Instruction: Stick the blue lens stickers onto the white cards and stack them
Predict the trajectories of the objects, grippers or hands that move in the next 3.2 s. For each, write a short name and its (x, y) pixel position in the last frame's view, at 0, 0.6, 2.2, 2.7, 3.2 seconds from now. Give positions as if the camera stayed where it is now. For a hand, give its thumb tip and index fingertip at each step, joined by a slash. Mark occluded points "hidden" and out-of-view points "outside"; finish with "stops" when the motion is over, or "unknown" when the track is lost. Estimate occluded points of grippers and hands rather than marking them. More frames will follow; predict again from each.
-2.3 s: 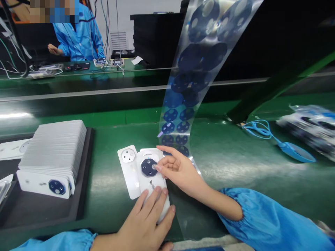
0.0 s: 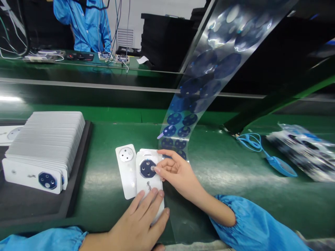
white card with camera ring: (150, 186) (150, 186) hidden (52, 163) (48, 185)
blue lens sticker: (148, 168) (147, 168) hidden (84, 156) (70, 184)
left hand: (164, 245)/(168, 211) (167, 245)/(168, 210) (161, 226)/(171, 215) unknown

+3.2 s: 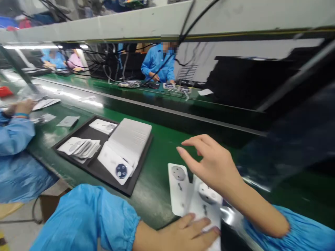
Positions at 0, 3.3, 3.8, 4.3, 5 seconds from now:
clear film strip of blue stickers: (293, 132) hidden hidden (305, 115) (330, 137)

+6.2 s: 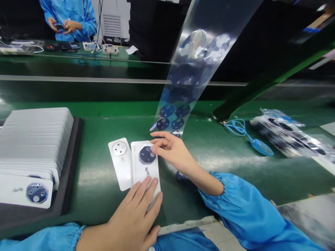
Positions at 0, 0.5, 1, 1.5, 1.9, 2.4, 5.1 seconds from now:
blue lens sticker: (147, 155) (148, 156) (147, 156) (147, 156) (147, 156) (145, 155) (30, 200)
left hand: (161, 227)/(162, 195) (161, 228)/(162, 196) (161, 227)/(162, 196) (160, 226)/(161, 195) (160, 225)/(161, 195) (161, 227)/(162, 196) (158, 209)/(158, 189)
right hand: (151, 148)/(150, 137) (149, 149)/(151, 139) (149, 149)/(151, 139) (150, 149)/(150, 141) stops

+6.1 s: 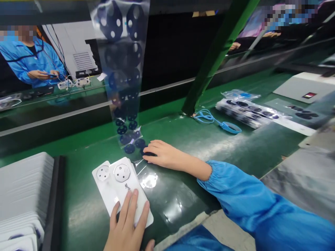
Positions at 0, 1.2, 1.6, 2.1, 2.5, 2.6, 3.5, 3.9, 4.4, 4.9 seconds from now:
blue lens sticker: hidden hidden (149, 155) (156, 150) (131, 162) (120, 169) (124, 174) stops
clear film strip of blue stickers: (125, 87) hidden (131, 90) (132, 103) stops
left hand: (146, 231)/(148, 204) (145, 235)/(149, 205) (146, 236)/(149, 205) (148, 238)/(150, 206) (150, 240)/(150, 206) (150, 240)/(149, 206) (149, 241)/(149, 207) (148, 243)/(150, 208) stops

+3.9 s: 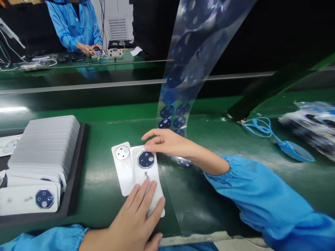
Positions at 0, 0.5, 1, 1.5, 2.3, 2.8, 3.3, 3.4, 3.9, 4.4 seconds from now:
right hand: (145, 150)/(143, 143) (145, 155)/(143, 144) (146, 155)/(143, 143) (145, 154)/(143, 143) (145, 154)/(143, 144) (145, 154)/(143, 143) (145, 155)/(143, 143) (145, 155)/(143, 144) (143, 156)/(139, 155) (143, 152)/(137, 148)

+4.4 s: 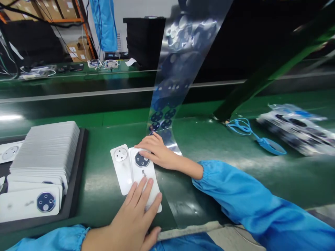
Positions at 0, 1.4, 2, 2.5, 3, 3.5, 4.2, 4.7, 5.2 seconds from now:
white card with camera ring: (144, 178) (144, 178) (144, 178) (144, 178) (90, 191) (33, 204) (46, 199) stops
blue lens sticker: (142, 159) (142, 159) (142, 159) (142, 159) (96, 179) (38, 204) (48, 202) stops
left hand: (152, 225)/(162, 197) (152, 226)/(162, 198) (153, 226)/(162, 198) (154, 228)/(162, 199) (156, 225)/(160, 198) (154, 229)/(157, 212) (149, 220)/(161, 198) (146, 213)/(161, 195) (147, 217)/(161, 195)
right hand: (140, 152)/(135, 149) (148, 163)/(135, 148) (148, 164)/(135, 149) (143, 168)/(137, 150) unknown

